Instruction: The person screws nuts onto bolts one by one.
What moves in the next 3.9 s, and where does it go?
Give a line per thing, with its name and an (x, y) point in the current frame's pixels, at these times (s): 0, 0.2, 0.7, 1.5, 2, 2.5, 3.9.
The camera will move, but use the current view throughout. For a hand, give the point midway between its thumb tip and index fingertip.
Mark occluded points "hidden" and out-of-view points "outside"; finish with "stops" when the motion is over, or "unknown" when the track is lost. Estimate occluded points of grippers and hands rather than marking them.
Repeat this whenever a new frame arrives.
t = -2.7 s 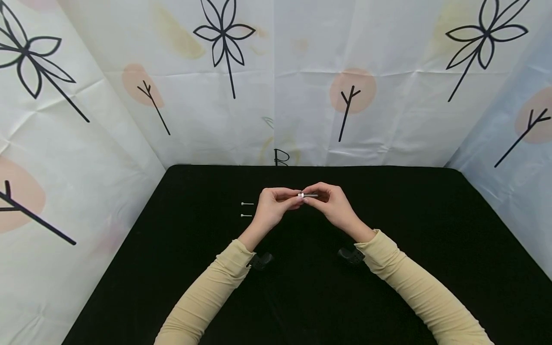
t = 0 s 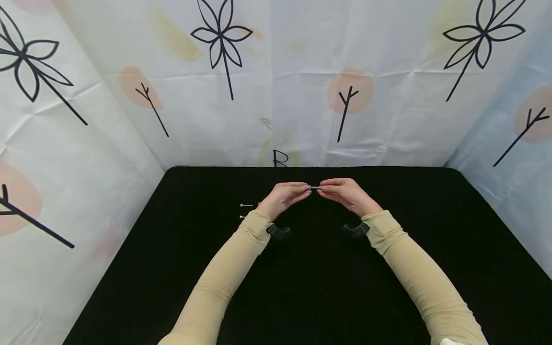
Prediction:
left hand: (305, 186) (306, 189) (306, 192) (272, 178) (229, 190) (232, 193) (241, 206)
right hand: (322, 186) (323, 189) (324, 192) (315, 187) (281, 189) (265, 192) (257, 205)

